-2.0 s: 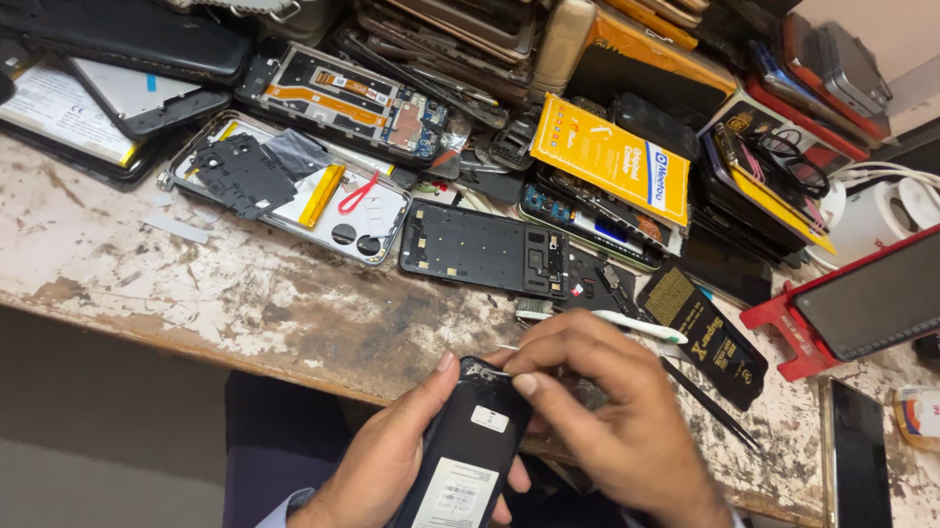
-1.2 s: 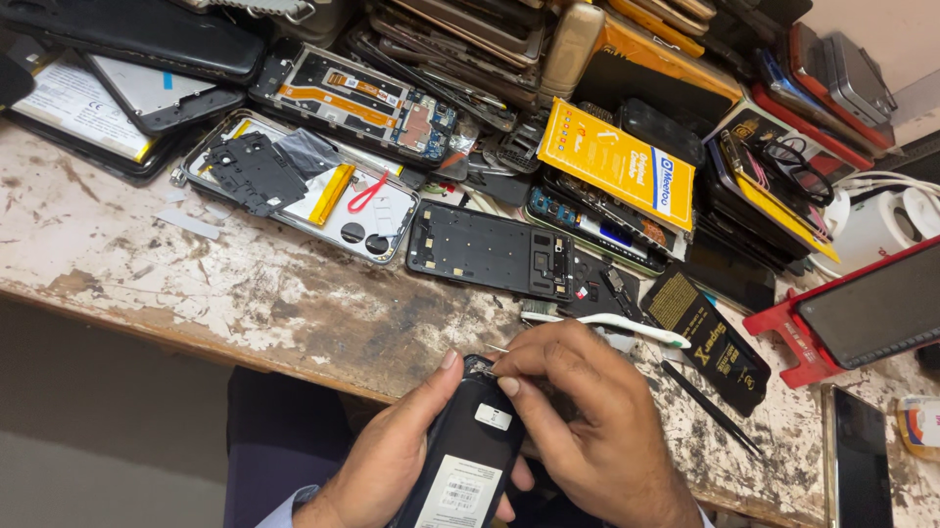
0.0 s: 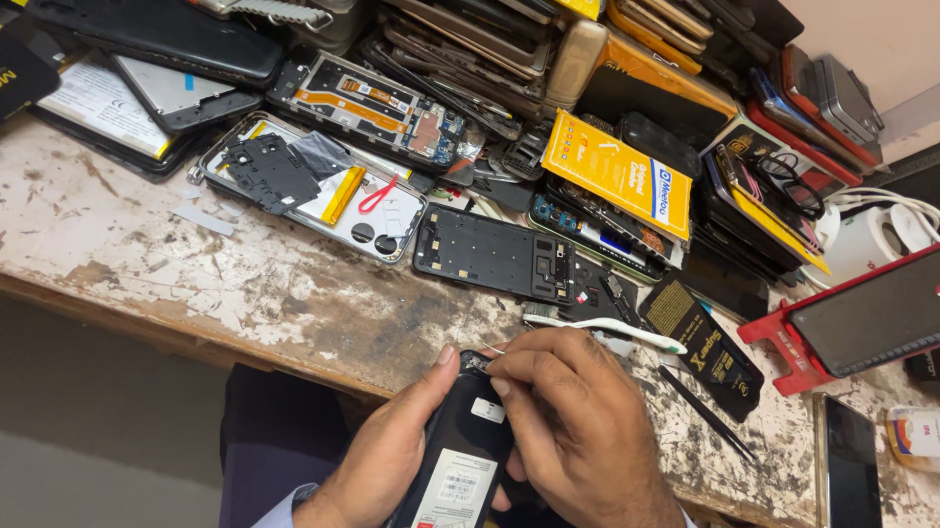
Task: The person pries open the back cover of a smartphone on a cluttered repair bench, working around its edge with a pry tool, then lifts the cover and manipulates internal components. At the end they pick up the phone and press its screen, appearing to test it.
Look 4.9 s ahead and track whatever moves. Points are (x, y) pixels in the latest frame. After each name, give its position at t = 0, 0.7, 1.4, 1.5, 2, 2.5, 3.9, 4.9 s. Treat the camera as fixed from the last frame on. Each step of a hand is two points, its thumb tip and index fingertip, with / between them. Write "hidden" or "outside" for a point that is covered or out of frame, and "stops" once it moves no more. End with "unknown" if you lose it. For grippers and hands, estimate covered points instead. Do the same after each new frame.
left hand: (441, 356)/(510, 406) (444, 354)/(511, 400) (434, 353)/(506, 407) (433, 353)/(506, 407) (436, 355)/(505, 410) (433, 353)/(505, 407) (419, 364)/(464, 358) (418, 351)/(488, 347)
right hand: (504, 389)/(502, 369) (499, 387)/(501, 366) (499, 385)/(499, 366) (498, 384)/(498, 366) (496, 383)/(496, 365) (495, 386)/(493, 369) (481, 390)/(482, 371) (492, 397)/(500, 381)

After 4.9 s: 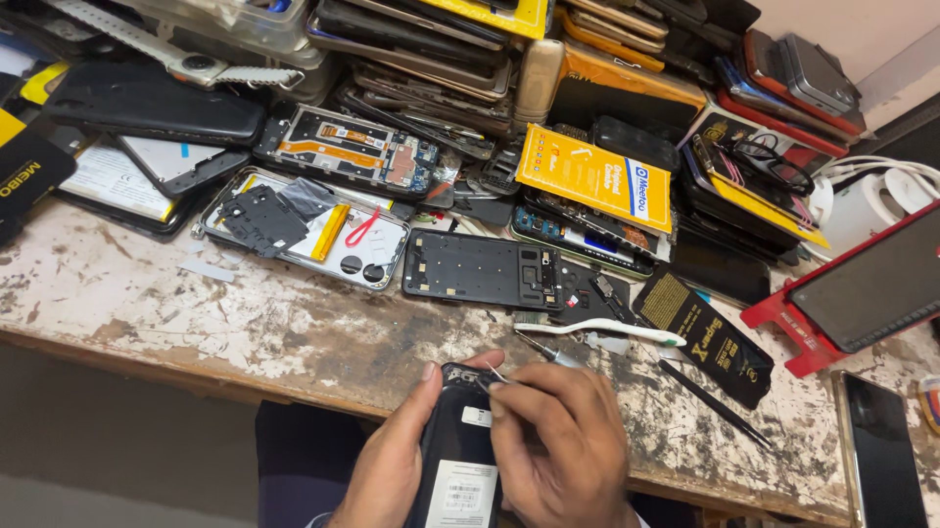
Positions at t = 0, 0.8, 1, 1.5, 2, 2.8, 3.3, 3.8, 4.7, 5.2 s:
thin metal pry tool: (496, 373) (470, 370) (473, 367) (473, 372) (472, 372) (490, 377) (472, 370) (475, 367) (475, 366) (465, 367)
left hand: (428, 369)/(496, 358) (419, 377)/(467, 373) (423, 377)/(477, 375) (424, 379)/(478, 368) (422, 380)/(473, 376) (424, 375)/(492, 362) (418, 378)/(466, 377) stops
right hand: (500, 407)/(504, 390) (479, 402)/(477, 384) (479, 400)/(480, 383) (477, 405)/(479, 385) (478, 407)/(476, 386) (495, 411)/(497, 389) (479, 404)/(480, 387) stops

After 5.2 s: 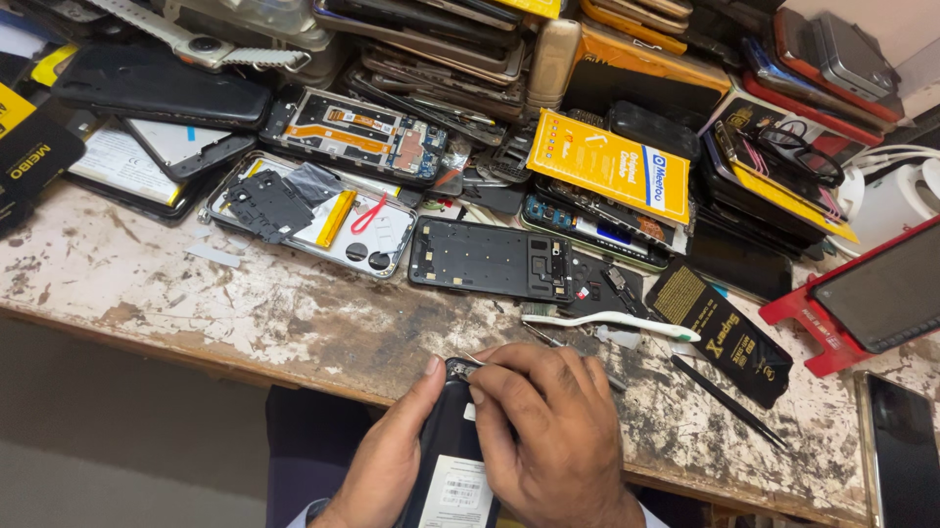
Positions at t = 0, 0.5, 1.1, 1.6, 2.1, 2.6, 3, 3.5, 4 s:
thin metal pry tool: (472, 358) (484, 357) (499, 355) (491, 356) (490, 355) (542, 350) (553, 357) (574, 365) (577, 369)
left hand: (424, 368)/(479, 369) (447, 363)/(510, 408) (442, 358)/(511, 398) (442, 356)/(510, 402) (450, 356)/(510, 388) (445, 350)/(525, 351) (435, 348)/(514, 340) (430, 337)/(512, 333) (429, 337)/(513, 331)
right hand: (483, 396)/(482, 376) (502, 400)/(497, 376) (504, 385)/(500, 370) (502, 390)/(498, 370) (504, 395)/(496, 372) (536, 374)/(546, 364) (555, 389)/(562, 374) (571, 395)/(576, 383) (581, 398)/(582, 387)

